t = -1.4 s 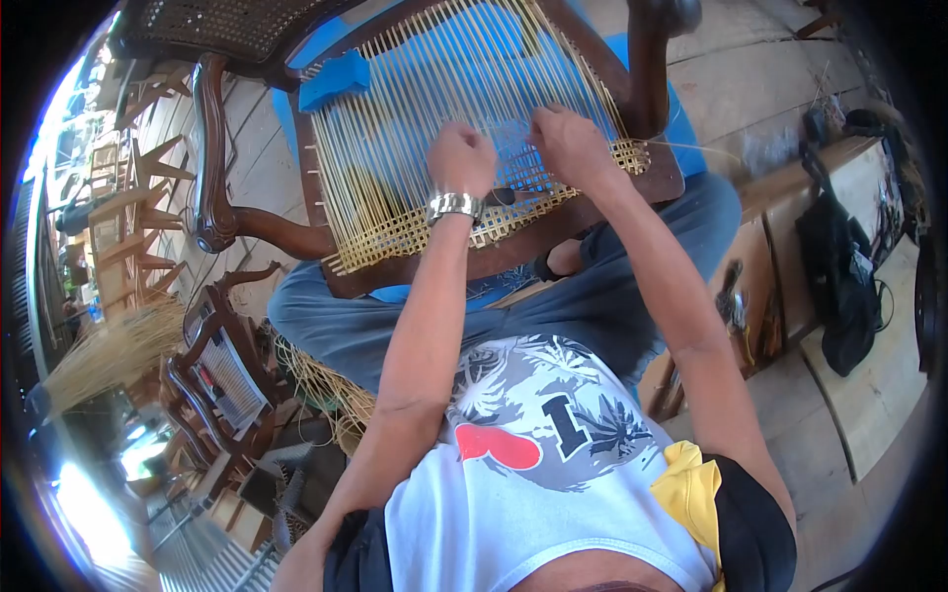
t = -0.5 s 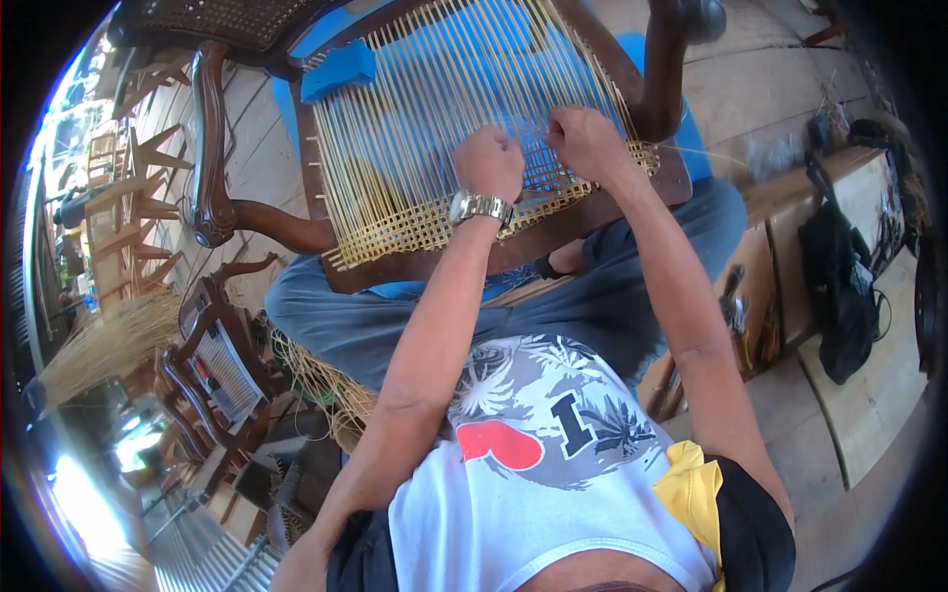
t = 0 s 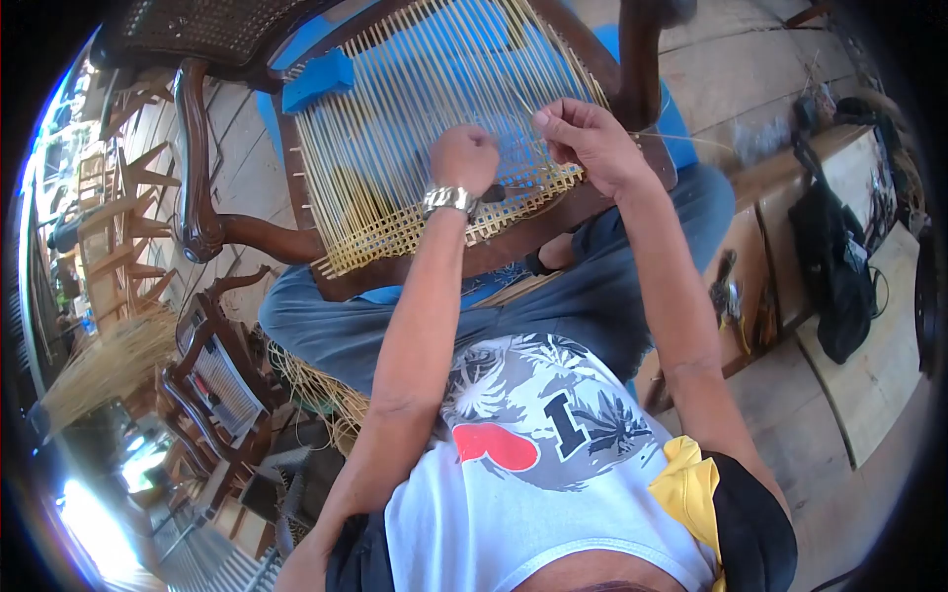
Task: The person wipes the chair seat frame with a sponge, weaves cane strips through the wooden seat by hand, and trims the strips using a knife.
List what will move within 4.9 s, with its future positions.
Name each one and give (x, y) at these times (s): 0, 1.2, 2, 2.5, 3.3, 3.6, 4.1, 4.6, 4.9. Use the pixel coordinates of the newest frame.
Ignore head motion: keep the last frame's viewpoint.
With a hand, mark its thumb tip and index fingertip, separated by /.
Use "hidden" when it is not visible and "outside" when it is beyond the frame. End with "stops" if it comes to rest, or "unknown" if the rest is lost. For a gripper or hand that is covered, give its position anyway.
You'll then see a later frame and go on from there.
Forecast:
long thin cane strip: (526, 126) (558, 136) (519, 128) (526, 149) (519, 147) (513, 143) stops
left hand: (490, 138)/(486, 140) (370, 194)/(365, 183) (500, 139)/(494, 138) (501, 135)/(492, 149) (489, 140)/(481, 147) (483, 139)/(476, 144) (482, 141)/(477, 146) (451, 137)/(451, 138) (480, 145)/(476, 147)
right hand: (539, 118)/(540, 125) (670, 63)/(644, 51) (536, 124)/(538, 117) (544, 142)/(548, 140) (537, 141)/(543, 140) (528, 140)/(535, 138) stops

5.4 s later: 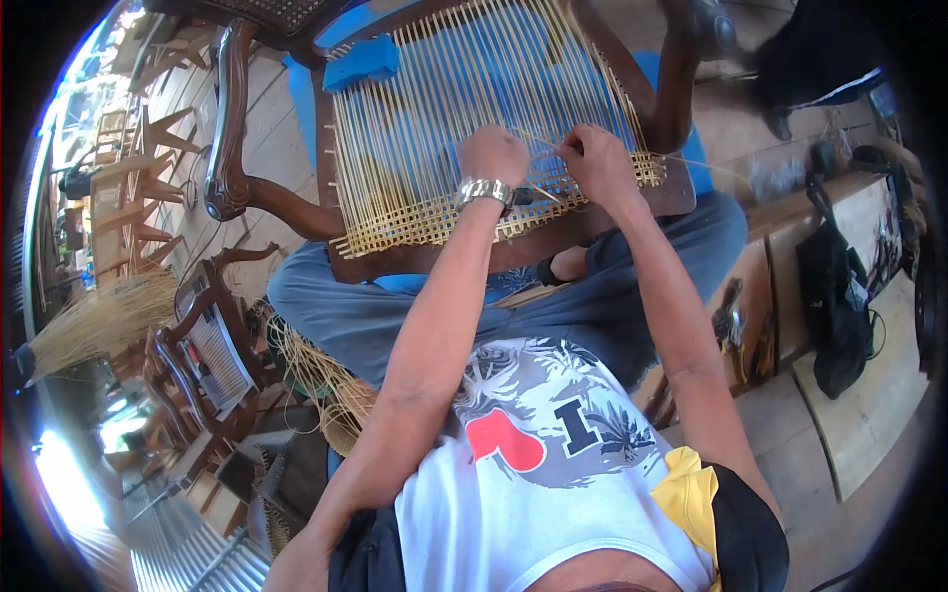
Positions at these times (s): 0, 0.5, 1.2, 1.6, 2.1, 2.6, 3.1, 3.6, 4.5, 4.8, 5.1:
long thin cane strip: (544, 145) (539, 139) (534, 136) (528, 135) (518, 133) (517, 134) (518, 133) (511, 133) (507, 133) (496, 130) (490, 135)
left hand: (513, 139)/(508, 149) (510, 143)/(501, 150) (500, 141)/(494, 149) (496, 137)/(489, 145) (484, 139)/(479, 146) (478, 142)/(476, 147) (480, 141)/(473, 147) (470, 140)/(463, 145) (457, 142)/(454, 148) (444, 135)/(440, 133) (436, 140)/(439, 144)
right hand: (564, 148)/(574, 146) (557, 143)/(566, 139) (556, 140)/(563, 135) (550, 135)/(561, 133) (544, 133)/(555, 130) (551, 137)/(560, 132) (549, 133)/(559, 132) (547, 135)/(555, 132) (551, 137)/(561, 135) (531, 134)/(538, 129) (521, 139)/(552, 129)

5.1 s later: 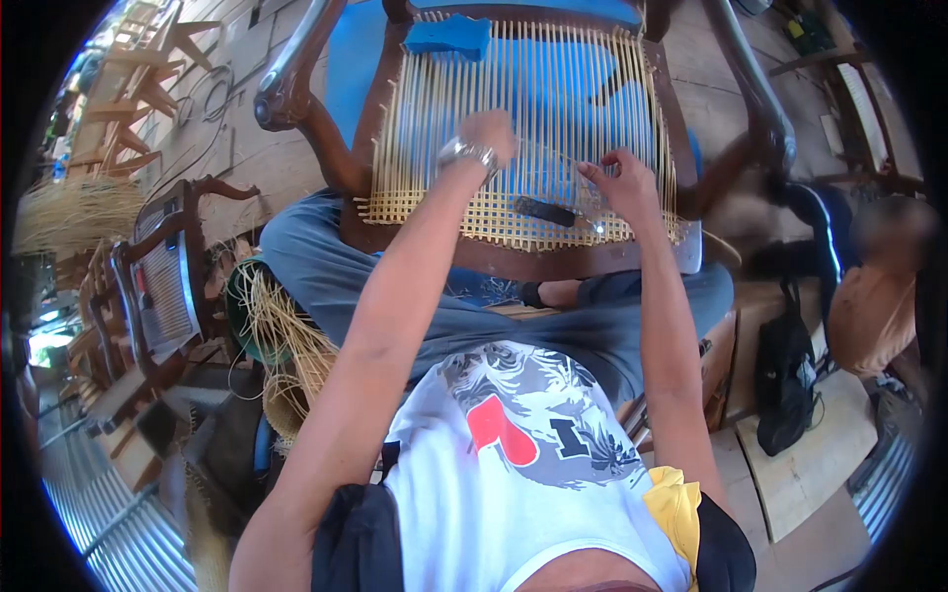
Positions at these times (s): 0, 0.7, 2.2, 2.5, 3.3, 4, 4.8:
black-handled knife: (560, 216) (560, 216) (682, 220) (688, 206) (697, 175) (672, 196) (646, 172)
long thin cane strip: (551, 152) (523, 187) (560, 196) stops
left hand: (498, 138)/(497, 142) (422, 184)/(418, 188) (474, 183)/(452, 192) (471, 180)/(450, 190) (461, 181)/(441, 190) (456, 185)/(439, 193) (449, 190)/(432, 198)
right hand: (582, 167)/(607, 168) (596, 191)/(600, 188) (696, 228)/(693, 223) (694, 204)/(692, 198) (704, 159)/(707, 158) (682, 168)/(679, 171) (652, 151)/(654, 157)

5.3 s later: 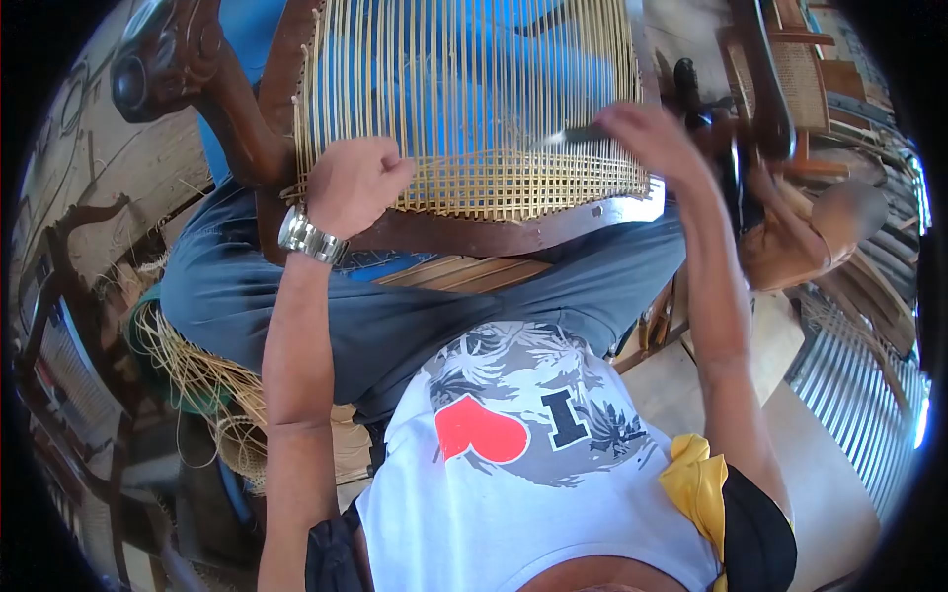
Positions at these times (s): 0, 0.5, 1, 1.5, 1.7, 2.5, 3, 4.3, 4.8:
black-handled knife: (579, 135) (560, 140) (608, 116) (624, 154) (629, 159) (652, 164) (664, 165) (678, 177) (662, 162)
left hand: (408, 165)/(389, 174) (396, 156)/(373, 164) (445, 143)/(427, 129) (438, 131)/(417, 113) (437, 131)/(416, 118) (441, 150)/(420, 144) (434, 151)/(414, 147) (441, 168)/(419, 168) (416, 142)/(394, 150)
right hand: (608, 112)/(600, 116) (593, 124)/(581, 125) (634, 113)/(631, 112) (653, 141)/(647, 135) (656, 157)/(647, 148) (672, 160)/(666, 147) (682, 159)/(677, 150) (697, 176)/(693, 166) (683, 166)/(678, 157)

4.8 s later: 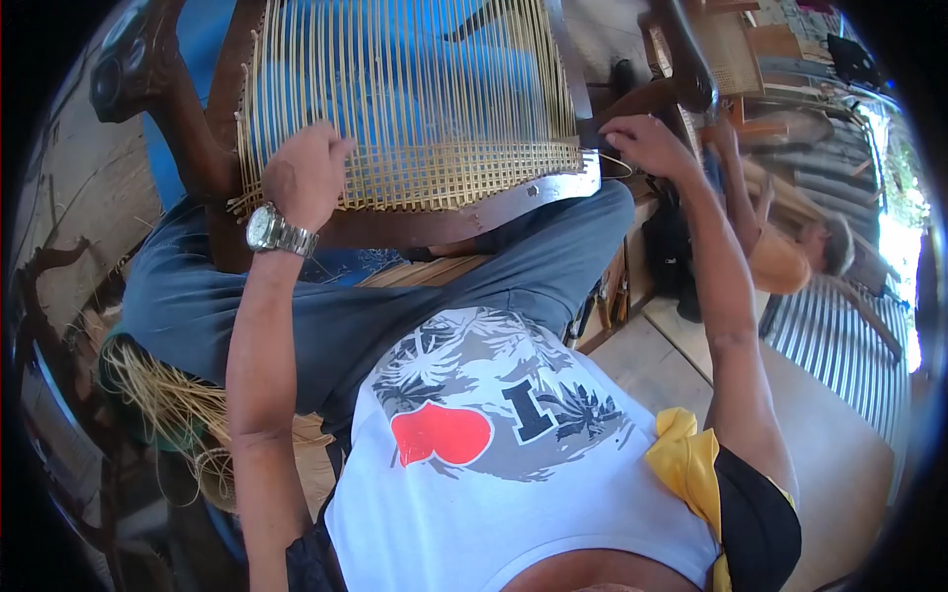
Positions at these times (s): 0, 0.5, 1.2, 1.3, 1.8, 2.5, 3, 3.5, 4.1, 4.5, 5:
black-handled knife: (591, 135) (597, 128) (586, 127) (570, 104) (565, 73) (491, 136) (507, 134) (512, 86) (521, 133) (544, 136) (551, 141)
left hand: (349, 142)/(329, 153) (346, 146)/(329, 154) (343, 155)/(333, 159) (343, 155)/(332, 157) (349, 158)/(326, 157) (393, 156)/(375, 170) (391, 148)/(362, 162) (390, 145)/(364, 158) (382, 145)/(357, 156) (379, 148)/(352, 162) (372, 146)/(348, 161)
right hand: (612, 134)/(607, 128) (621, 111)/(616, 106) (602, 111)/(598, 107) (595, 110)/(589, 107) (590, 87)/(584, 85) (524, 120)/(515, 119) (535, 120)/(525, 122) (546, 88)/(537, 91) (554, 117)/(543, 116) (572, 110)/(562, 106) (574, 138)/(563, 130)

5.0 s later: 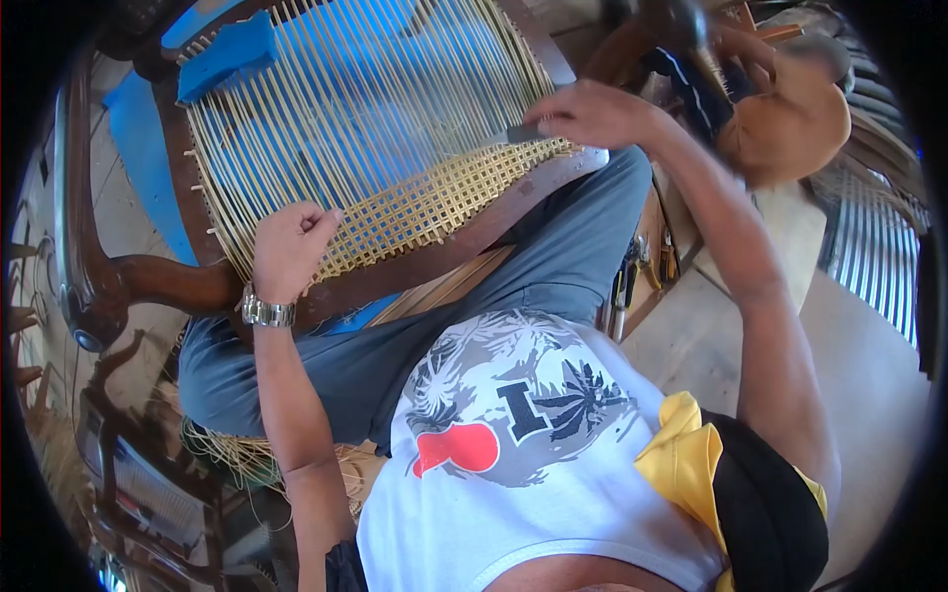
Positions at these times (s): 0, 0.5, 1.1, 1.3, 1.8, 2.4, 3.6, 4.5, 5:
black-handled knife: (518, 133) (547, 101) (567, 93) (572, 110) (559, 118) (542, 124) (513, 117) (542, 139) (425, 243)
left hand: (334, 214)/(319, 233) (334, 215)/(319, 234) (329, 216)/(315, 236) (330, 216)/(315, 236) (328, 219)/(314, 234) (329, 222)/(314, 236) (229, 366)/(178, 399) (381, 288)/(358, 256) (430, 224)/(442, 227)
right hand: (540, 124)/(530, 114) (556, 85)/(549, 75) (582, 92)/(576, 83) (589, 97)/(581, 87) (581, 96)/(574, 92) (560, 106)/(555, 99) (532, 94)/(524, 94) (566, 168)/(555, 157) (591, 113)/(607, 106)

